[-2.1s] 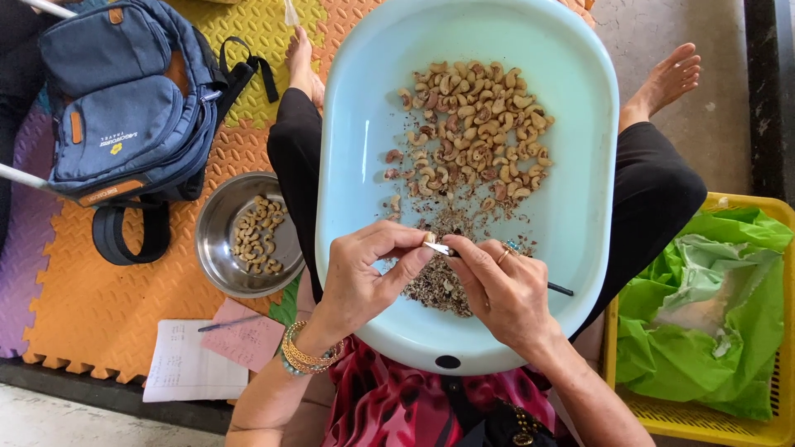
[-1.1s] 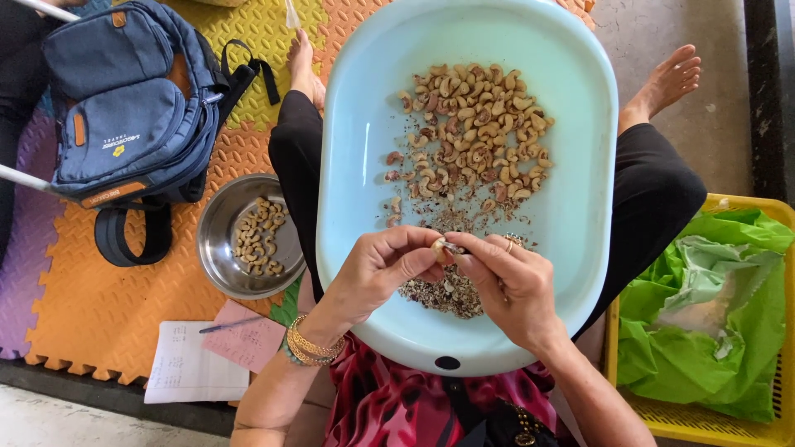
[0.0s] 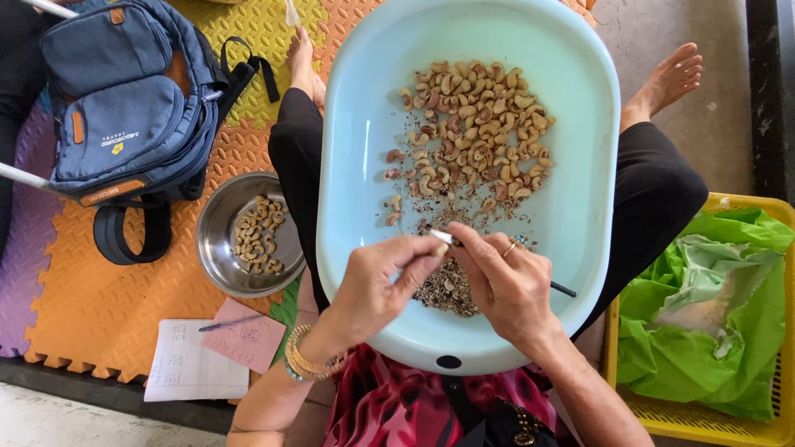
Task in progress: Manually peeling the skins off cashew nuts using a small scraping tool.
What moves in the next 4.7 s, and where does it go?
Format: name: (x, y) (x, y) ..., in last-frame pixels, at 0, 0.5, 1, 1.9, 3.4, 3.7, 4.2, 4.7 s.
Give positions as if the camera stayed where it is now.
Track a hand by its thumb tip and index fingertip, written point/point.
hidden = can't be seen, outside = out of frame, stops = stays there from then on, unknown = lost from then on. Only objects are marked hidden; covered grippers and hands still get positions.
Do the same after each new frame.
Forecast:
small scraping knife with black handle: (503, 262) (501, 261) (525, 249) (533, 251) (512, 252) (509, 255) (512, 255) (513, 266)
cashew nut: (440, 250) (426, 247) (247, 237) hidden hidden hidden hidden hidden
left hand: (434, 258)/(447, 249) (415, 245)/(439, 239) (243, 231)/(248, 241) (413, 139)/(419, 128) (462, 255)/(473, 227) (466, 247)/(481, 223) (459, 246)/(474, 225) (451, 264)/(466, 225)
right hand: (466, 243)/(450, 224) (473, 248)/(458, 231) (513, 235)/(496, 217) (518, 237)/(501, 219) (479, 244)/(481, 234) (479, 244)/(477, 238) (479, 244)/(480, 236) (490, 250)/(468, 240)

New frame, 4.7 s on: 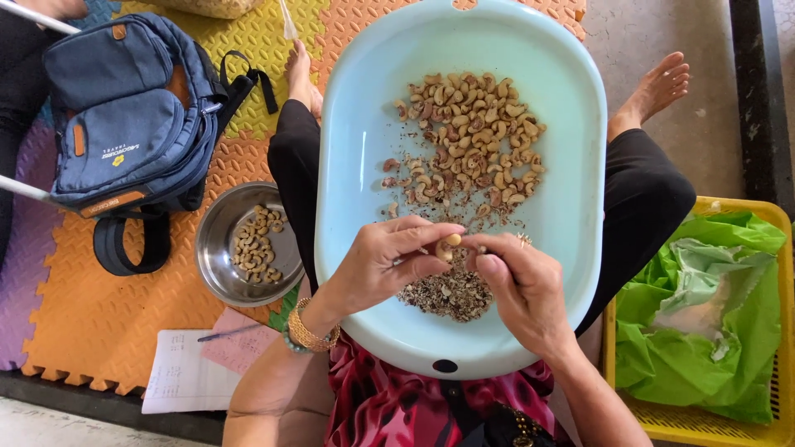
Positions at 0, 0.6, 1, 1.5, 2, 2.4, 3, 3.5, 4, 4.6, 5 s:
cashew nut: (448, 246) (439, 247) stops
left hand: (447, 267)/(461, 229) (438, 263)/(452, 225) (436, 269)/(446, 231) (433, 264)/(442, 230) (436, 266)/(444, 226) (438, 269)/(443, 227) (437, 268)/(445, 230) (435, 265)/(443, 226) (435, 266)/(442, 227) (434, 268)/(439, 232) (432, 267)/(439, 233)
right hand: (485, 253)/(464, 244) (465, 264)/(452, 251) (462, 261)/(450, 245) (469, 256)/(458, 239) (467, 255)/(457, 244) (467, 255)/(454, 246) (462, 258)/(451, 246) stops

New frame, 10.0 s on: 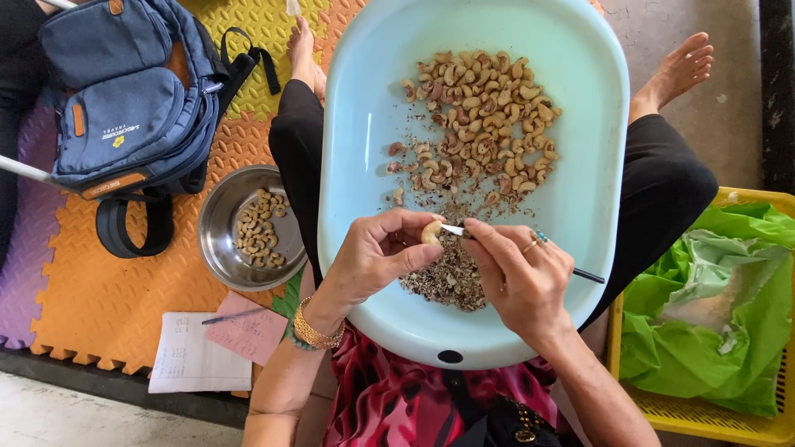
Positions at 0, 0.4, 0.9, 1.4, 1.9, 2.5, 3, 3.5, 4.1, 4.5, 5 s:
left hand: (440, 257)/(437, 224) (444, 253)/(437, 217) (426, 238)/(437, 207) (425, 243)/(438, 213) (423, 242)/(436, 215) (421, 240)/(436, 212) (427, 242)/(439, 211) (426, 240)/(438, 210) (423, 241)/(437, 209) (428, 249)/(438, 212) (424, 250)/(435, 213)

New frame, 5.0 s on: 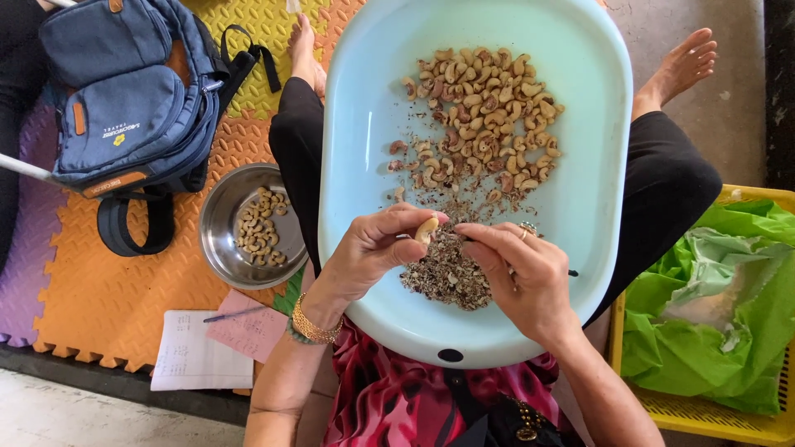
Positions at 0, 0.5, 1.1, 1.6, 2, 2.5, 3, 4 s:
left hand: (424, 250)/(436, 213) (424, 247)/(433, 211) (425, 249)/(441, 216) (444, 250)/(450, 205) (442, 249)/(448, 207) (438, 254)/(444, 215) (432, 256)/(444, 224) (422, 254)/(441, 228)

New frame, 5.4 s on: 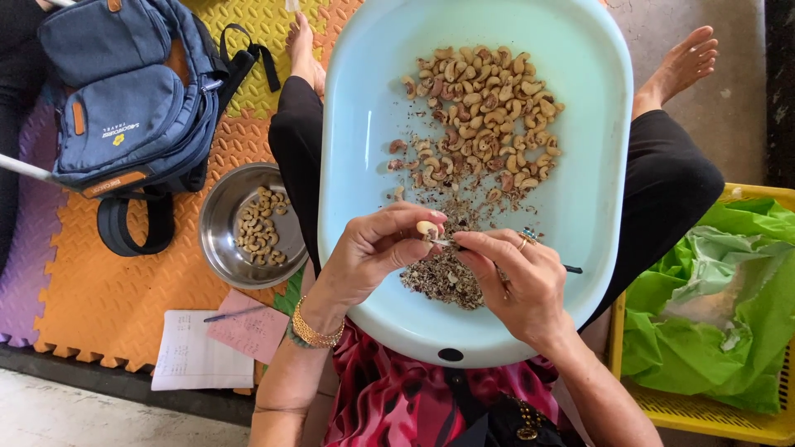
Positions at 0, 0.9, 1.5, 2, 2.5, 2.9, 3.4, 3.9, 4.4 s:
left hand: (425, 245)/(437, 214) (424, 240)/(432, 213) (422, 240)/(432, 222) (419, 241)/(432, 225) (418, 235)/(431, 217) (419, 235)/(432, 218) (426, 245)/(435, 235) (421, 238)/(429, 222) (421, 238)/(430, 224)

